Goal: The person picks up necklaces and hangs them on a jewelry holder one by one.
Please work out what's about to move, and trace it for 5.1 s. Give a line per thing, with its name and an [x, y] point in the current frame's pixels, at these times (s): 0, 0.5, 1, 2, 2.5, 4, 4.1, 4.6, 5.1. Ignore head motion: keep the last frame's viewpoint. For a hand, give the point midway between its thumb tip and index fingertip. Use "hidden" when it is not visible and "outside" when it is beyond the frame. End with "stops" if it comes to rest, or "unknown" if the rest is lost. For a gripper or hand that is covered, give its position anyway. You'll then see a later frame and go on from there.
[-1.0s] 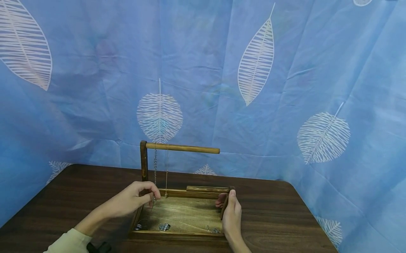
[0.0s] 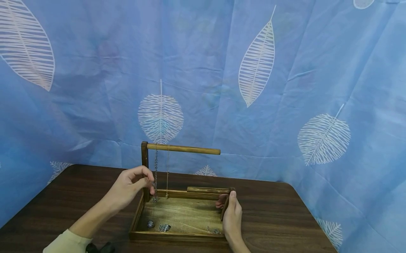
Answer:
thin silver necklace with round pendant: [152, 209] [151, 203] [146, 198] [153, 196] [153, 191] [161, 181] [161, 180] [167, 179] [175, 178]
left hand: [159, 180] [156, 168] [156, 159] [160, 155] [161, 154] [165, 149] [166, 148] [174, 147] [185, 148]

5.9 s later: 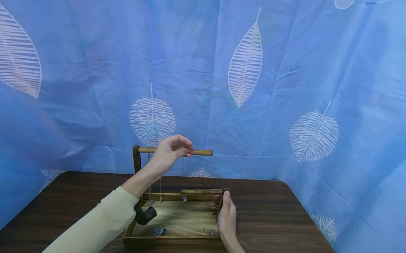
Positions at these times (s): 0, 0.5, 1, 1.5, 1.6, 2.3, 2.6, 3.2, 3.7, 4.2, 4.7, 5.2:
thin silver necklace with round pendant: [185, 179] [192, 178] [201, 179] [209, 177] [210, 177] [209, 172] [209, 171] [201, 170] [190, 170] [178, 172] [170, 173] [169, 174]
left hand: [195, 148] [206, 148] [214, 148] [222, 147] [222, 146] [223, 142] [222, 142] [215, 141] [202, 142] [189, 142] [179, 144] [178, 149]

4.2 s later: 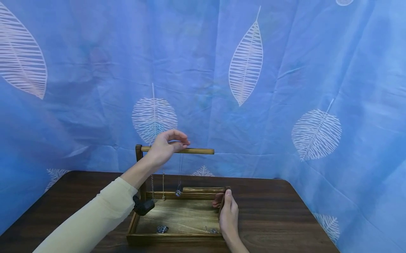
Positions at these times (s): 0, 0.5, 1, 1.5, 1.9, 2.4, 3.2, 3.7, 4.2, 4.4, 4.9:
thin silver necklace with round pendant: [180, 171] [172, 172] stops
left hand: [191, 141] [181, 143] [179, 148] [182, 155] [183, 159] [184, 163] [174, 197] [168, 225] [164, 231] stops

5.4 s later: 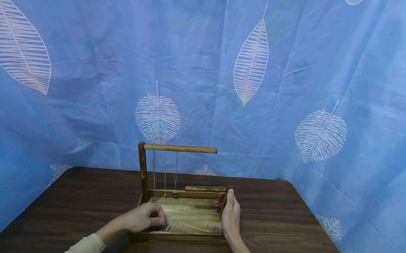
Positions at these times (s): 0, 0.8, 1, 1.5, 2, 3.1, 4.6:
silver link necklace with beads: [166, 226] [166, 217] [167, 215] [167, 208] [163, 202] [157, 201] [151, 187]
left hand: [168, 223] [170, 206] [170, 201] [171, 191] [170, 181] [169, 173] [164, 159]

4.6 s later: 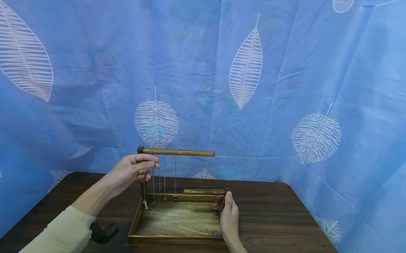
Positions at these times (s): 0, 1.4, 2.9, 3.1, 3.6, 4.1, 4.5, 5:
silver link necklace with beads: [150, 188] [178, 185] [210, 175] [214, 173] [217, 168] [216, 167] [207, 167] [196, 167]
left hand: [163, 162] [190, 158] [227, 153] [228, 151] [229, 147] [225, 143] [217, 142] [204, 141]

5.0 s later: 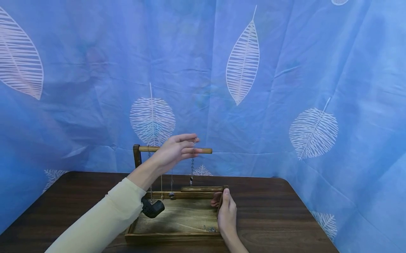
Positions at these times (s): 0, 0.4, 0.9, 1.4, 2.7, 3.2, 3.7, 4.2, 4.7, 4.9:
silver link necklace with beads: [192, 164] [183, 167] [180, 172] [183, 175] [182, 174] [181, 173] stops
left hand: [200, 139] [191, 140] [187, 148] [189, 160] [189, 171] [188, 171] [186, 177] [203, 209] [214, 223] [214, 223]

